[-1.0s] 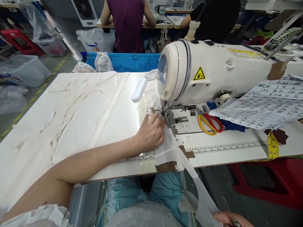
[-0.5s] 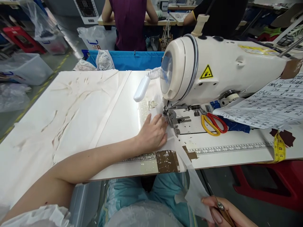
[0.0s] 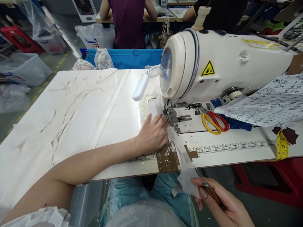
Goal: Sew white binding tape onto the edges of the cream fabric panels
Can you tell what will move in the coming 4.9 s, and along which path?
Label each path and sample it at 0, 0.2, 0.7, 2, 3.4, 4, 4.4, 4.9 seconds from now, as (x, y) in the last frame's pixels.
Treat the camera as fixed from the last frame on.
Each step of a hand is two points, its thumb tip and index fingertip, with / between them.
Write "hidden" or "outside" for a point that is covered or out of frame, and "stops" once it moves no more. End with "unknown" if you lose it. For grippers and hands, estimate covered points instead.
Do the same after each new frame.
wooden-handled awl: (207, 187) (200, 178) (185, 171) (188, 168) (172, 127) stops
sheer cream fabric panel: (175, 140) (174, 138) (169, 142) (171, 142) (168, 130) stops
left hand: (168, 134)/(168, 123) (168, 133)/(168, 122) (163, 127)/(166, 121) (166, 133)/(168, 122) (165, 117)/(165, 118) (165, 115)/(165, 117) (166, 115)/(163, 117) (166, 118)/(166, 119)
right hand: (200, 187)/(191, 182) (195, 181)/(186, 175) (181, 173)/(172, 170) (184, 170)/(175, 166) (177, 135)/(173, 128) stops

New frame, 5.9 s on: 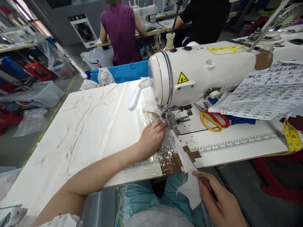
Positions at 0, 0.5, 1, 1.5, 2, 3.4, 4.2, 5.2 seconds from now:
wooden-handled awl: (202, 177) (193, 170) (192, 162) (187, 150) (180, 141) (175, 133) (172, 131) (171, 129)
sheer cream fabric panel: (183, 158) (179, 165) (175, 160) (173, 158) (170, 152) (165, 141) (164, 138) (163, 136)
white binding tape: (180, 151) (180, 151) (180, 145) hidden hidden hidden hidden hidden
left hand: (162, 133)/(168, 127) (158, 130)/(166, 124) (159, 125)/(166, 124) (159, 126)/(166, 124) (159, 128)/(165, 125) (160, 119)/(162, 122) stops
right hand: (200, 182)/(192, 173) (190, 176)/(181, 171) (186, 166)/(181, 162) (183, 154)/(177, 149) (178, 145)/(173, 142) (177, 138)/(174, 131) (175, 135)/(172, 129) (174, 134)/(171, 128)

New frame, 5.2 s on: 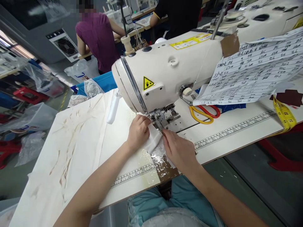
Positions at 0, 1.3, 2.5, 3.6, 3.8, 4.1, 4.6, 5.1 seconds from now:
wooden-handled awl: (161, 131) (176, 156) (165, 144) (183, 146) (185, 147) (186, 146) (185, 145) (162, 148)
sheer cream fabric panel: (155, 141) (166, 156) (160, 145) (145, 127) (144, 124) (144, 121) (143, 121) (140, 116)
left hand: (149, 123)/(152, 125) (154, 137)/(158, 126) (156, 140)/(160, 129) (160, 141)/(159, 131) (158, 144)/(160, 131) (161, 146)/(160, 132) (161, 144)/(159, 131) (155, 137)/(156, 128)
right hand: (165, 136)/(162, 130) (181, 161)/(176, 154) (171, 148)/(166, 144) (181, 151)/(177, 146) (182, 151)/(178, 146) (182, 150)/(179, 146) (184, 151)/(183, 138) (159, 148)/(155, 142)

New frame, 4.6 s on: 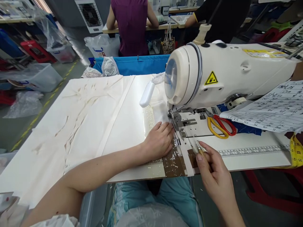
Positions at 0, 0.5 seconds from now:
wooden-handled awl: (200, 150) (177, 146)
left hand: (173, 142)/(173, 130) (169, 133)/(171, 125)
right hand: (198, 155)/(198, 143) (174, 145)/(171, 138)

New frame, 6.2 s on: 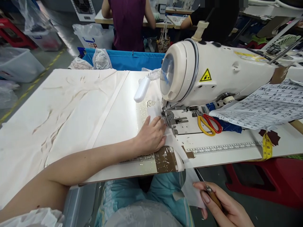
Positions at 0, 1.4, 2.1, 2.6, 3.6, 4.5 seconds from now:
wooden-handled awl: (209, 190) (182, 164) (188, 166) (198, 171) (173, 130) (170, 128)
sheer cream fabric panel: (174, 144) (168, 140) (169, 142) (173, 143) (165, 129) (164, 128)
left hand: (166, 136)/(166, 126) (160, 127)/(162, 119) (163, 134)/(166, 125) (163, 131)/(164, 122) (163, 119)/(161, 120) (163, 118)/(162, 118)
right hand: (201, 194)/(191, 185) (177, 166)/(170, 159) (182, 168)/(176, 165) (191, 172)/(183, 165) (176, 138)/(172, 130) (174, 135)/(170, 128)

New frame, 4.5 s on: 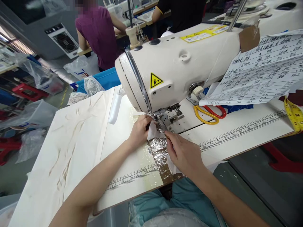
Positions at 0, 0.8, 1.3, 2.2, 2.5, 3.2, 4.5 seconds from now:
wooden-handled awl: (164, 132) (164, 132) (196, 184) (206, 172) (194, 174) (185, 156) (168, 146)
sheer cream fabric panel: (158, 134) (158, 135) (178, 158) (186, 165) (178, 167) (172, 163) (161, 154)
white binding tape: hidden hidden hidden (178, 156) (178, 152) (178, 144) hidden
left hand: (155, 124)/(155, 124) (153, 123)/(153, 125) (156, 131)/(159, 129) (153, 135)/(160, 127) (152, 136)/(160, 128) (151, 130)/(159, 126) (155, 132)/(157, 125)
right hand: (169, 139)/(165, 132) (169, 138)/(165, 132) (194, 186)/(184, 181) (197, 179)/(189, 173) (186, 182)/(178, 176) (180, 161)/(174, 155) (166, 151)/(160, 144)

